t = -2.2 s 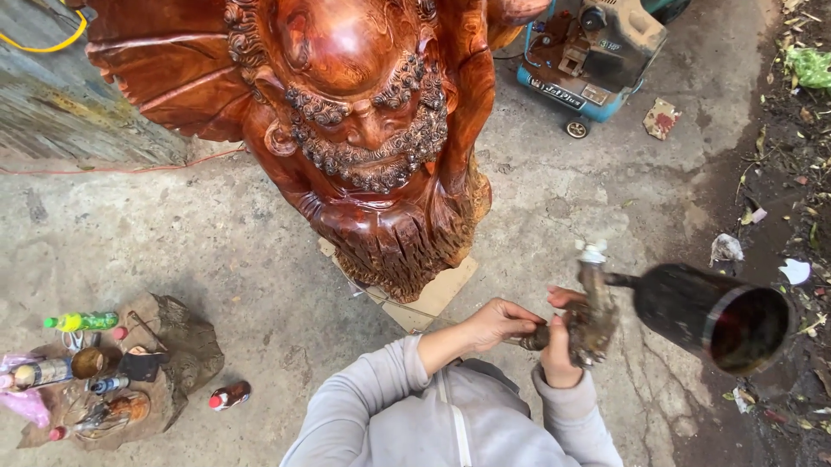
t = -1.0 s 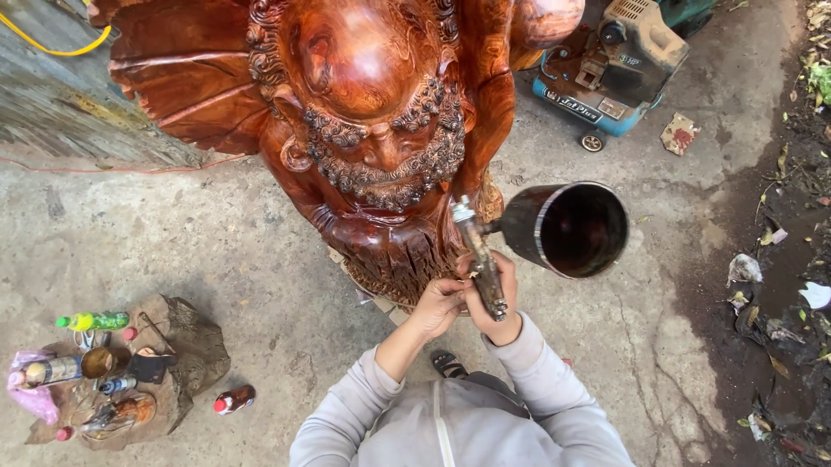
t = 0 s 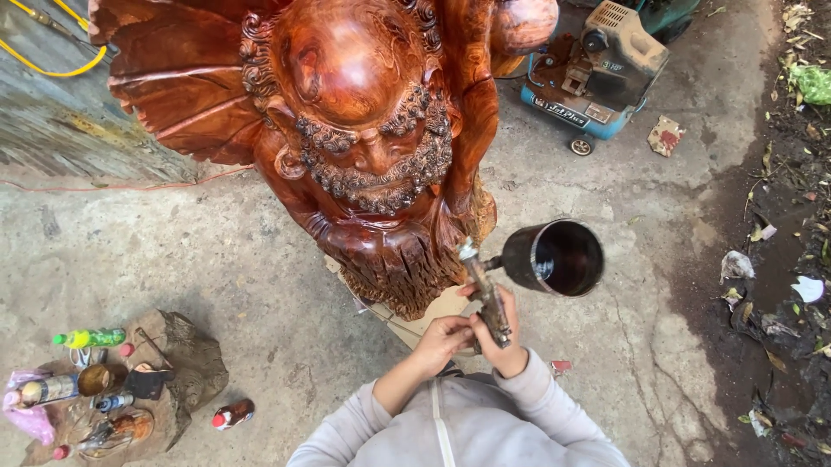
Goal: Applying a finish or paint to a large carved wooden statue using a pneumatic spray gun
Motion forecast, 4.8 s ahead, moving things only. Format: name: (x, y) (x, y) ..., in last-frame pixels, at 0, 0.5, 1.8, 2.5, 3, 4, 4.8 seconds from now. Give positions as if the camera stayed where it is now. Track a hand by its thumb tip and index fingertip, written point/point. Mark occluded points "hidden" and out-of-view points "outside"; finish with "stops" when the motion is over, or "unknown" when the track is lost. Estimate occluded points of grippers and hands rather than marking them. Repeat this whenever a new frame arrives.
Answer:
metal spray gun with black paint cup: (493, 279) (482, 263) (508, 251) (505, 254) (337, 330) (284, 360) (289, 376)
left hand: (474, 330)/(477, 323) (475, 313)/(475, 307) (491, 320)/(494, 313) (510, 358)/(495, 288) (399, 358)/(390, 352) (357, 372)/(347, 371) (356, 384)/(347, 383)
right hand: (470, 313)/(479, 284) (462, 302)/(466, 267) (486, 294)/(490, 264) (483, 288)/(494, 255) (424, 177)/(460, 105) (400, 144)/(433, 100) (352, 200)/(355, 161)

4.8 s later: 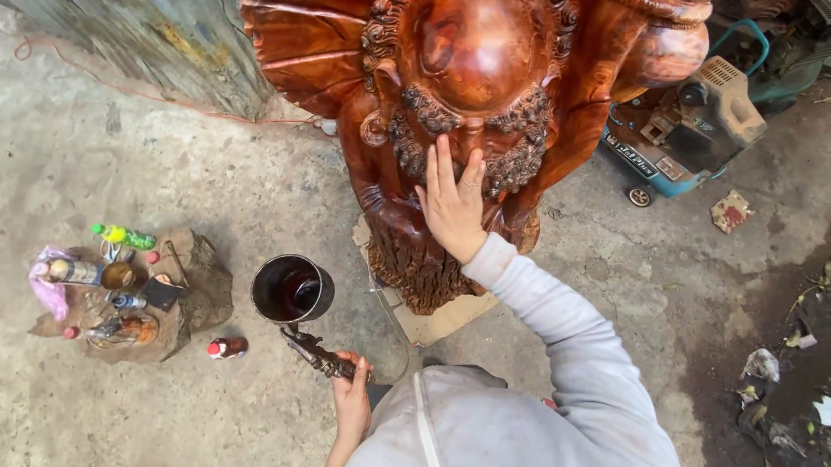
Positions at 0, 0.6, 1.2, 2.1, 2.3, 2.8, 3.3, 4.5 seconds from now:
metal spray gun with black paint cup: (301, 333) (239, 326) (233, 340) outside outside (300, 456) (243, 388) (371, 378)
thin air hose: hidden hidden (305, 370) hidden hidden hidden (288, 397) hidden
left hand: (361, 361)/(353, 358) (288, 366)/(282, 361) (261, 393)/(257, 386) outside outside outside (256, 444)/(254, 430) (334, 416)/(361, 368)
right hand: (414, 184)/(431, 147) (401, 237)/(407, 233) (364, 419)/(372, 432) outside outside outside outside/(238, 443) (326, 379)/(339, 359)

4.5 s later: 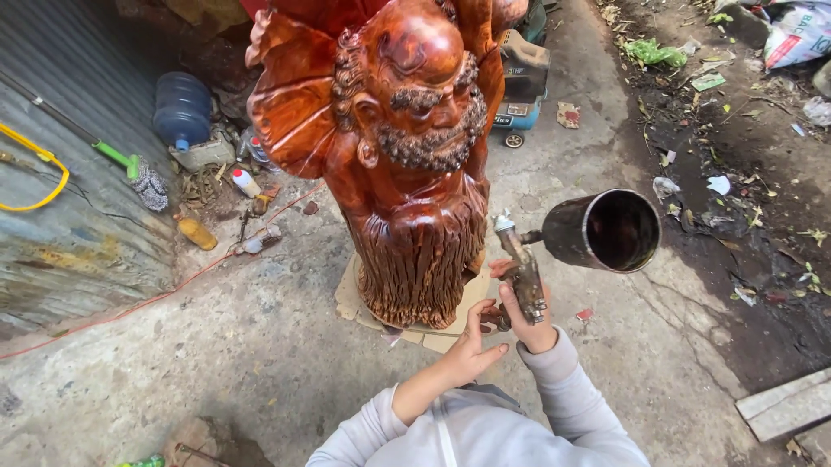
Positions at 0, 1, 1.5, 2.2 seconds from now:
metal spray gun with black paint cup: (530, 257) (515, 184) (546, 163) (537, 170)
thin air hose: hidden (483, 279) (480, 272) (472, 294)
left hand: (508, 346)/(493, 303) (491, 302)/(469, 269) (486, 306)/(463, 273) (468, 321)/(446, 286)
right hand: (502, 285)/(495, 274) (492, 212)/(487, 207) (514, 187)/(511, 179) (506, 190)/(523, 159)

